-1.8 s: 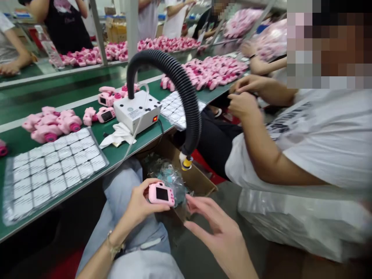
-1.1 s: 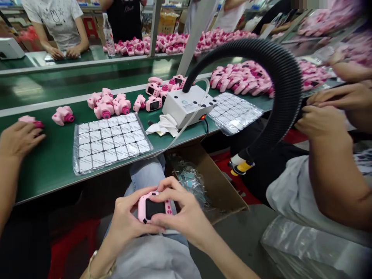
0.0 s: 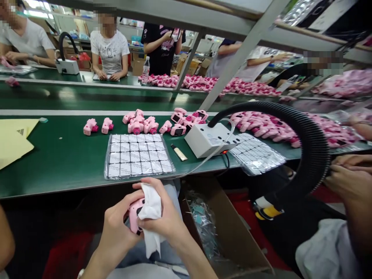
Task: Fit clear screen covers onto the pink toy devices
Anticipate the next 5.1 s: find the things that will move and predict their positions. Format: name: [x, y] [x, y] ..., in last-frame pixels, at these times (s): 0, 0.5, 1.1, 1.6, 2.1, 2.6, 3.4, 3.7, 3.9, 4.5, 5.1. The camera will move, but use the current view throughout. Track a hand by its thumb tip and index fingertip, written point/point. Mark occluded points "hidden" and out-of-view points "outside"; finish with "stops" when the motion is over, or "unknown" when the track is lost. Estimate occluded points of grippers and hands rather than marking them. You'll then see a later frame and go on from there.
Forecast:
pink toy camera: [138, 215] [136, 218] [112, 183] [143, 128] [164, 120] [180, 114] stops
pink toy camera: [90, 126] [90, 126] [90, 126] [90, 126] [89, 124] [138, 163] [145, 224] [140, 256] [141, 268] [121, 226] [114, 217]
white wiping cloth: [151, 215] [146, 212] [148, 161] [147, 152] [146, 148] stops
left hand: [143, 217]/[145, 194] [143, 219]/[144, 197] [119, 183]/[110, 169] [116, 139]/[116, 116] [99, 129]/[95, 120] [100, 153]/[102, 139] [151, 246]/[147, 206] [144, 268]/[148, 232] [147, 278]/[151, 247] [113, 248]/[116, 205] [111, 242]/[107, 198]
right hand: [134, 221]/[139, 185] [135, 218]/[139, 196] [140, 164]/[139, 150] [139, 126]/[141, 112] [164, 111]/[161, 107] [137, 174]/[134, 154] [148, 242]/[157, 252] unknown

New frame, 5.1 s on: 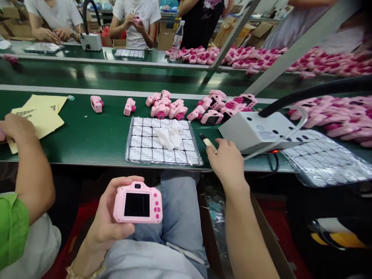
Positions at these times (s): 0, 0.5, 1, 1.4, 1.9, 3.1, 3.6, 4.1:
pink toy camera: [138, 204] [136, 204] [163, 226] [170, 240] [177, 242] [174, 247] [174, 236] [175, 244]
cream-handled tool with black tip: [208, 143] [214, 154] [196, 231] [203, 241] [205, 245] [198, 240] [202, 251] hidden
left hand: [135, 228]/[129, 182] [136, 231]/[131, 183] [170, 266]/[155, 201] outside/[162, 212] outside/[174, 215] outside/[175, 220] outside/[169, 213] outside/[172, 218]
right hand: [208, 146]/[210, 143] [209, 153]/[212, 144] [192, 239]/[169, 227] [186, 241]/[179, 237] [189, 250]/[186, 237] [200, 238]/[185, 233] [199, 263]/[185, 240] unknown

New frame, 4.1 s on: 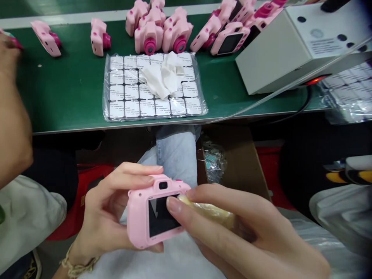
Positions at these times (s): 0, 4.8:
pink toy camera: [158, 213] [164, 226]
left hand: [175, 262]/[155, 182] [175, 259]/[170, 195]

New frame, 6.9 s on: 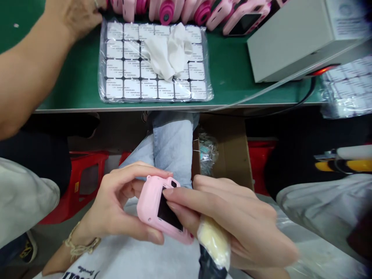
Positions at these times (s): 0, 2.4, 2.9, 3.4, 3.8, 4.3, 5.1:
pink toy camera: [164, 209] [159, 208] [157, 203] [151, 202] [148, 195] [148, 204] [159, 212]
cream-handled tool with black tip: [214, 248] [191, 239] [195, 237] [201, 233] [205, 229] [193, 257] [207, 266]
left hand: [173, 272]/[171, 176] [169, 233]/[178, 179] [168, 235]/[171, 173] [161, 221]/[169, 173] [156, 239]/[156, 167] [156, 251]/[153, 172] [173, 259]/[164, 178]
right hand: [171, 201]/[167, 200] [189, 193]/[177, 202] [180, 194]/[180, 204] unknown

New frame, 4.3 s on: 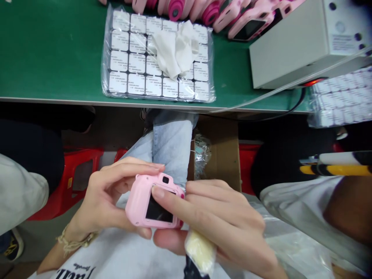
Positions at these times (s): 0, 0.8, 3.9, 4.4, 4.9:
pink toy camera: [155, 202] [167, 210] [158, 210] [151, 209] [158, 201]
cream-handled tool with black tip: [200, 254] [213, 263] [188, 246] hidden hidden
left hand: [163, 249]/[160, 170] [180, 256]/[172, 177] [167, 227]/[177, 180] [165, 235]/[172, 179] [163, 240]/[163, 172]
right hand: [157, 228]/[154, 187] [164, 227]/[157, 198] [189, 204]/[175, 211] unknown

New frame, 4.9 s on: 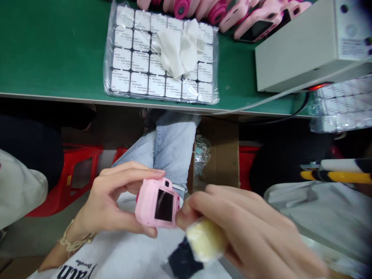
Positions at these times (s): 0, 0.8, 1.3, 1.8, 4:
pink toy camera: [158, 204] [154, 196] [139, 158] [70, 89] [90, 70]
cream-handled tool with black tip: hidden hidden [228, 175] [223, 160] hidden
left hand: [163, 244]/[164, 175] [152, 227]/[150, 167] [138, 183]/[130, 139] [81, 93]/[64, 71] outside/[162, 11]

